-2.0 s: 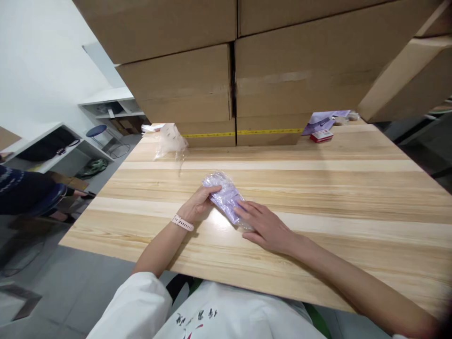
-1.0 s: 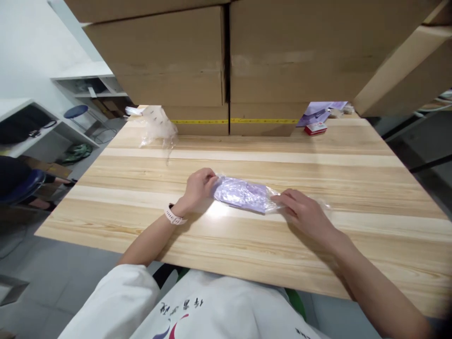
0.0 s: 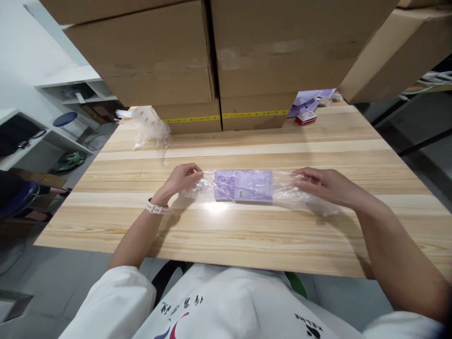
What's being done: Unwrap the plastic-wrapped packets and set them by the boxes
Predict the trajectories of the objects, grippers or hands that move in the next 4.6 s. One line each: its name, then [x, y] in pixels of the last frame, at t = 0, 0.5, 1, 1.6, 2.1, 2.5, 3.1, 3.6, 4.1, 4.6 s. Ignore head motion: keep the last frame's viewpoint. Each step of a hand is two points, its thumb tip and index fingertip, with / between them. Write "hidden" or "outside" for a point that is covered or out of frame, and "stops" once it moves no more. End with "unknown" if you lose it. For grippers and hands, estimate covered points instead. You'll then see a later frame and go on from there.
purple sachets: [244, 186] [246, 187] [238, 187] [253, 183] [253, 183] [253, 183] [244, 196] [244, 195] [256, 204] [256, 202]
large clear plastic wrap: [251, 187] [256, 188] [245, 201] [267, 210] [252, 210] [269, 217] [246, 212] stops
left hand: [202, 174]/[199, 176] [235, 201]/[243, 175] [218, 203]/[223, 207] [202, 195]/[205, 200] [237, 232]/[243, 203] [218, 233]/[226, 217] [238, 237]/[247, 212] [238, 237]/[247, 213] [238, 236]/[245, 212] [250, 226]/[243, 189]

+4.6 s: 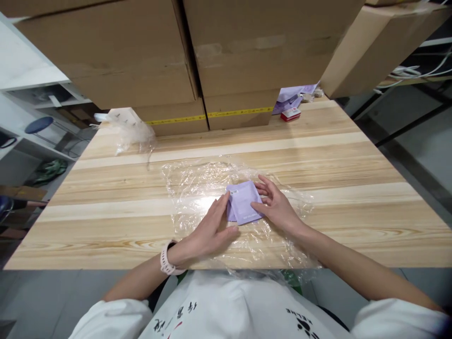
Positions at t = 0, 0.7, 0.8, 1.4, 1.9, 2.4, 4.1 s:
purple sachets: [244, 202] [238, 195] [251, 182] [285, 100] stops
large clear plastic wrap: [237, 213] [237, 213] [237, 213] [237, 213] [230, 204] [191, 230] [122, 151]
left hand: [240, 227]/[231, 189] [238, 205]/[233, 185] [238, 207]/[234, 184] [241, 219]/[248, 199] [238, 205]/[237, 211] [201, 203]/[204, 181] [122, 142]/[119, 137]
right hand: [251, 201]/[258, 174] [252, 200]/[247, 199] [260, 188]/[256, 188] [281, 76]/[280, 76] [275, 197]/[262, 174] [209, 210]/[198, 200] [192, 192]/[189, 197]

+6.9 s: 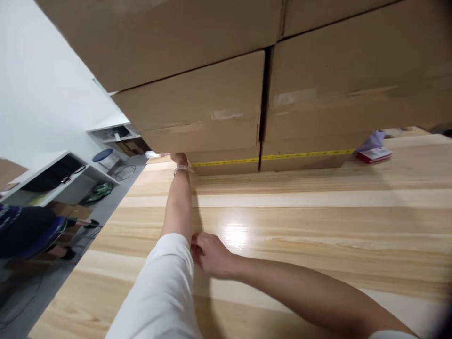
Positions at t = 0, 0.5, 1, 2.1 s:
small clear plastic wrap: hidden hidden [162, 173] [201, 232]
right hand: [194, 252]/[190, 257] [191, 255]/[184, 259] [190, 253]/[182, 259] [176, 219]/[182, 230]

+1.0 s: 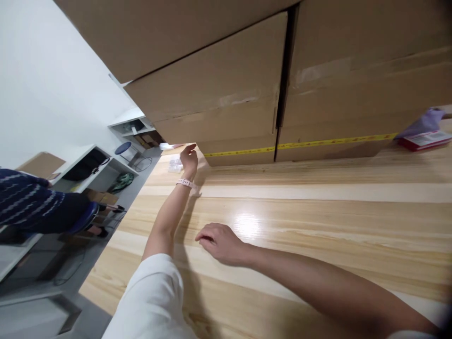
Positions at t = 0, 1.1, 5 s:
small clear plastic wrap: [176, 164] [213, 221] [261, 205]
long plastic-wrapped pale packet: [168, 146] [168, 146] [199, 212]
left hand: [196, 148]/[197, 143] [169, 197]/[169, 193] [191, 203]/[192, 197]
right hand: [203, 240]/[196, 245] [189, 207]/[195, 218] [231, 242]/[222, 232]

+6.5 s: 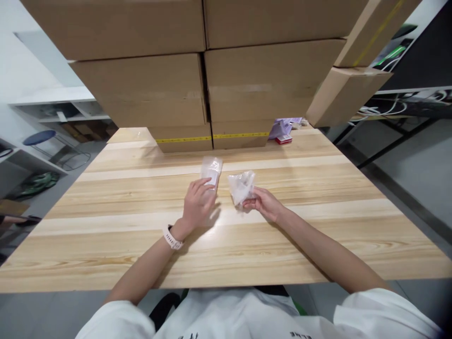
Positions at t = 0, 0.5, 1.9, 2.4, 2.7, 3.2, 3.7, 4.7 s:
small clear plastic wrap: [242, 189] [256, 194] [253, 203] [265, 195] [267, 194] [273, 192] [268, 188] [263, 202]
small wrapped candies: [244, 196] [253, 199] [248, 212] [251, 208] [252, 207] [256, 206] [257, 204] [242, 203]
left hand: [216, 196]/[218, 187] [244, 183]/[243, 185] [242, 180]/[240, 177] [253, 216]/[254, 202] [251, 213]/[252, 204] [259, 221]/[251, 205] [260, 216]/[253, 187] [254, 206]/[248, 198]
right hand: [245, 189]/[242, 192] [255, 201]/[249, 191] [257, 194]/[258, 198] [279, 176]/[280, 182] [272, 181]/[273, 186] [324, 167]/[319, 179] [259, 198]/[260, 201] [276, 183]/[279, 190]

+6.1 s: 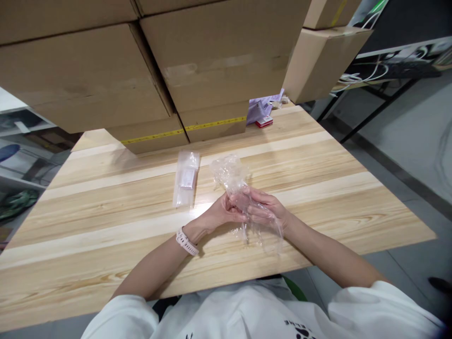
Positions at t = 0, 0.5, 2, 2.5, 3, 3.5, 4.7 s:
small clear plastic wrap: [244, 200] [246, 184] [249, 184] [249, 184] [249, 184] [249, 184] [103, 247]
small wrapped candies: [240, 201] [240, 193] [219, 194] [287, 139] [276, 118] stops
long plastic-wrapped pale packet: [186, 179] [186, 179] [186, 179] [186, 179] [186, 179] [186, 179] [189, 170]
left hand: [255, 222]/[254, 199] [211, 204]/[208, 184] [230, 235]/[239, 220] [229, 234]/[237, 220] [227, 235]/[238, 219] [229, 232]/[236, 219] [134, 224]/[124, 212]
right hand: [245, 191]/[236, 196] [283, 170]/[281, 166] [216, 199]/[211, 191] [291, 123]/[287, 125] [256, 120]/[266, 107] [261, 142]/[264, 129] [170, 203]/[167, 193]

